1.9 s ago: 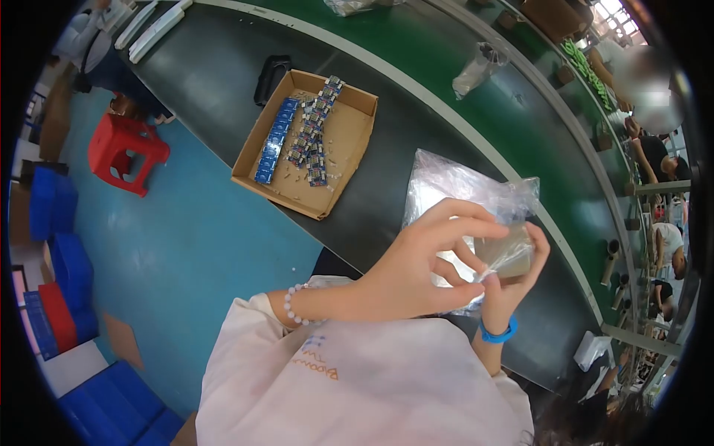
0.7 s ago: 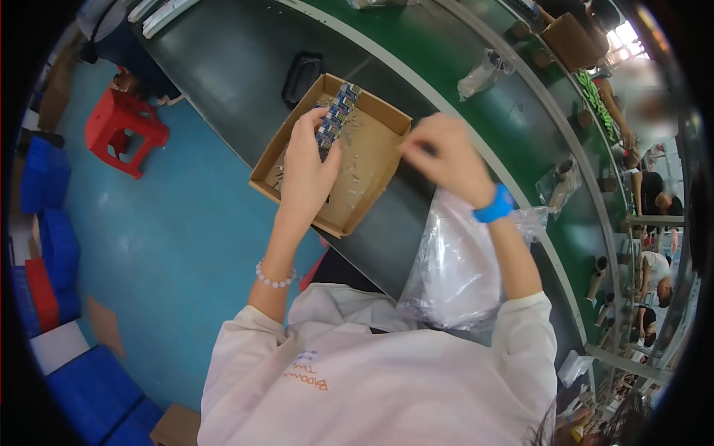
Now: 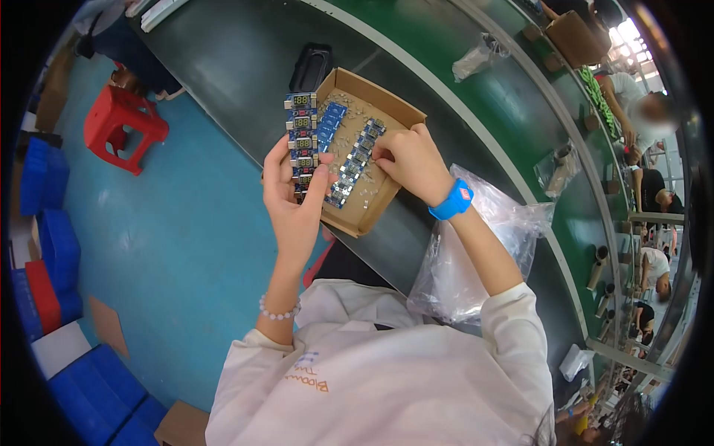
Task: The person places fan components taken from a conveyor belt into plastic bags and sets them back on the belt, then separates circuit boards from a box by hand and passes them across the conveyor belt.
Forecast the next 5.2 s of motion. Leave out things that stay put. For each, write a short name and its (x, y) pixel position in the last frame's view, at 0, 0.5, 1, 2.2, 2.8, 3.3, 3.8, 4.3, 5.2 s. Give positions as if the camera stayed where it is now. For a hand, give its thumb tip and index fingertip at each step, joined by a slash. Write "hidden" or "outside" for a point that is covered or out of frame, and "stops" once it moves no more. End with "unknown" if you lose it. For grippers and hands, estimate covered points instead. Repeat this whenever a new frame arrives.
circuit board strip with digit displays: (302, 148) (328, 158) (357, 183) (359, 192) (278, 224) (300, 211) (320, 214) (338, 206) (326, 210)
left hand: (324, 166)/(299, 135) (329, 169)/(323, 150) (362, 188)/(356, 160) (364, 197)/(364, 178) (283, 219)/(281, 206) (302, 213)/(303, 201) (323, 217)/(321, 205) (342, 206)/(336, 199) (325, 207)/(329, 189)
right hand: (383, 161)/(383, 160) (380, 158)/(379, 153) (389, 156)/(380, 146) (393, 158)/(387, 155) (365, 104)/(364, 103) (353, 104)/(357, 104) (358, 107)/(359, 104) (366, 179)/(356, 172) (358, 167)/(355, 164)

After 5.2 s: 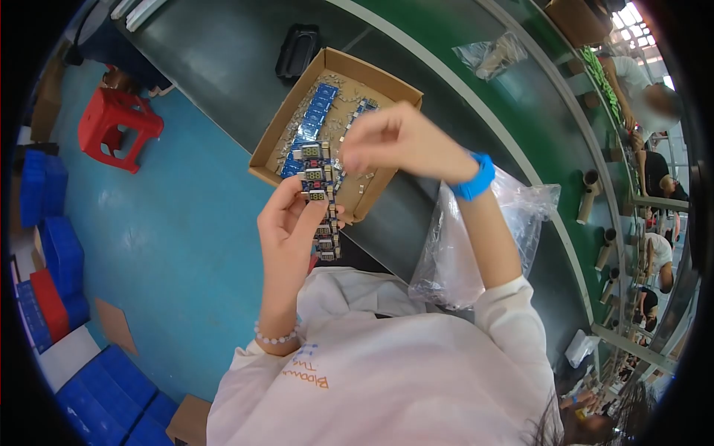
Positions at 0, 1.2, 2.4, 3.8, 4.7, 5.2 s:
circuit board strip with digit displays: (319, 201) (300, 205) (305, 189) (290, 193) (282, 193) (284, 177)
left hand: (318, 198)/(322, 178) (300, 206)/(305, 189) (309, 189)/(301, 181) (291, 196)/(297, 175) (282, 195)/(289, 175) (289, 181)/(282, 168)
right hand: (350, 154)/(347, 150) (350, 95)/(348, 91) (332, 179)/(323, 171) (344, 118)/(344, 115) (343, 117)/(340, 111) (315, 173)/(309, 169)

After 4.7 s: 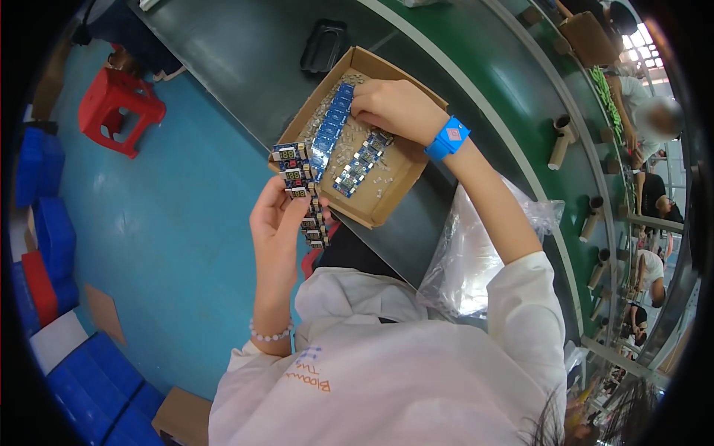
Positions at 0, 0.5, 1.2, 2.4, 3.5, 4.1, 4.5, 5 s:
circuit board strip with digit displays: (301, 194) (307, 178) (317, 190) (309, 201) (290, 164) (273, 172) (269, 168) (270, 150)
left hand: (302, 196)/(309, 175) (313, 182)/(305, 168) (325, 195)/(315, 185) (303, 200)/(310, 175) (313, 202)/(296, 171) (283, 204)/(270, 170) (281, 213)/(268, 161) (303, 198)/(284, 166)
right hand: (363, 118)/(361, 112) (343, 177)/(335, 172) (353, 194)/(347, 188) (359, 131)/(362, 130) (333, 189)/(329, 187) (343, 138)/(344, 135) (348, 134)/(352, 129) (322, 188)/(317, 187)

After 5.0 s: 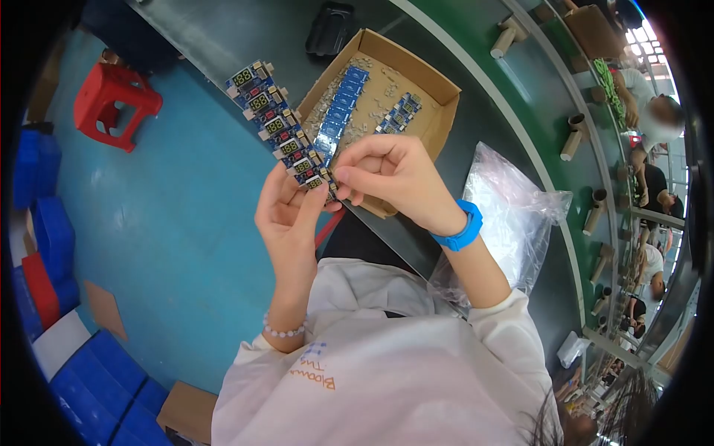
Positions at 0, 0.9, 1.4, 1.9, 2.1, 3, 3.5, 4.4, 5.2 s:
circuit board strip with digit displays: (282, 134) (288, 139) (297, 132) (267, 133) (269, 130) (276, 118) (281, 108) (313, 108) (369, 137)
beige handheld fan housing: (507, 38) (507, 38) (507, 38) (507, 38) (507, 38) (507, 38) (507, 38) (507, 38) outside
left hand: (320, 185)/(298, 151) (320, 192)/(301, 158) (343, 196)/(310, 146) (328, 193)/(286, 144) unknown
right hand: (343, 174)/(337, 173) (344, 181)/(342, 177) (377, 121)/(377, 120) (380, 125)/(381, 115) (383, 125)/(385, 115) (375, 121)/(373, 114) (365, 161)/(356, 159) (381, 169)/(374, 167) outside

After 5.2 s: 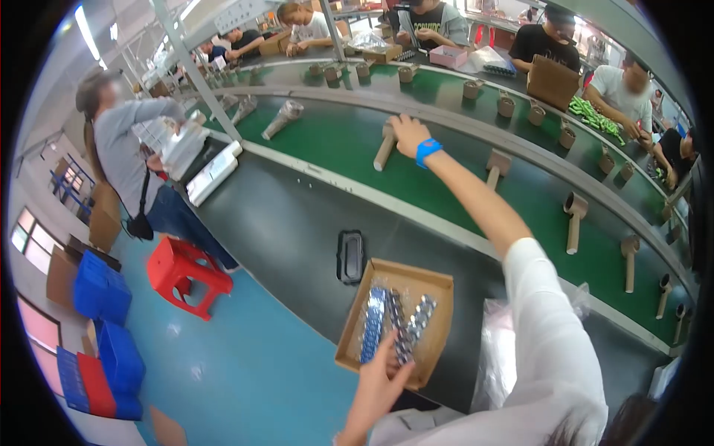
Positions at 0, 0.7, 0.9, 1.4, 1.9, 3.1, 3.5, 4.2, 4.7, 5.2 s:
circuit board strip with digit displays: (399, 327) (375, 324) stops
beige handheld fan housing: (388, 140) (505, 197) (608, 285) (564, 343) (515, 282) (559, 375) (565, 378) (559, 381) (563, 401) (548, 415)
clear plastic bag: hidden hidden hidden hidden hidden hidden hidden (503, 365) (510, 372) (509, 388)
pack of clear plastic bags: (508, 351) (508, 351) (508, 351) (507, 348) (467, 308) stops
left hand: (414, 366)/(394, 332) outside/(508, 443) (507, 444)/(522, 439) (499, 406)/(510, 386) (469, 360)/(476, 347) (484, 373)/(491, 363) (488, 363)/(493, 355) (495, 368)/(504, 360) (498, 376)/(499, 380) (494, 397)/(515, 376)
right hand: (398, 139)/(391, 123) (516, 211)/(526, 179) (609, 308)/(626, 278) (563, 347)/(549, 342) (521, 281)/(506, 281) (565, 375)/(552, 368) (560, 388)/(552, 374) (555, 390)/(548, 378) (561, 409)/(569, 384) (542, 409)/(557, 391)

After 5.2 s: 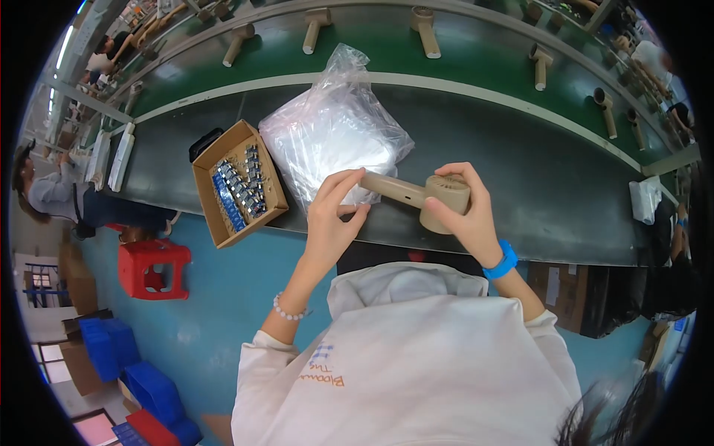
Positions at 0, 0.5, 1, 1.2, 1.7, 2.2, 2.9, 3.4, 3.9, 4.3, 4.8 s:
beige handheld fan housing: (422, 197) (388, 200) (301, 154) (246, 77) (209, 40) (208, 51) stops
clear plastic bag: (351, 178) (356, 191) (299, 156) (242, 87) (208, 49) (204, 57) stops
beige handheld fan housing: (238, 41) (238, 41) (238, 41) (238, 41) (238, 41) (210, 64) (210, 84) (386, 69) (448, 124) (458, 167) (422, 186)
left hand: (364, 207)/(366, 169) (378, 234)/(373, 166) (323, 194)/(295, 121) (293, 158)/(253, 121) (386, 210)/(389, 188) (359, 197)/(359, 174) (364, 192)/(356, 178) (354, 190)/(357, 170) (358, 187)/(354, 185) (357, 180)/(359, 172) (350, 188)/(354, 150)
right hand: (428, 202)/(441, 175) (408, 209)/(395, 167) (342, 217)/(316, 124) (297, 108)/(284, 47) (225, 39)/(239, 25) (194, 62)/(191, 41) (187, 79)/(202, 66) (389, 35)/(374, 27) (474, 96)/(449, 82) (494, 127)/(455, 113) (421, 184)/(416, 140)

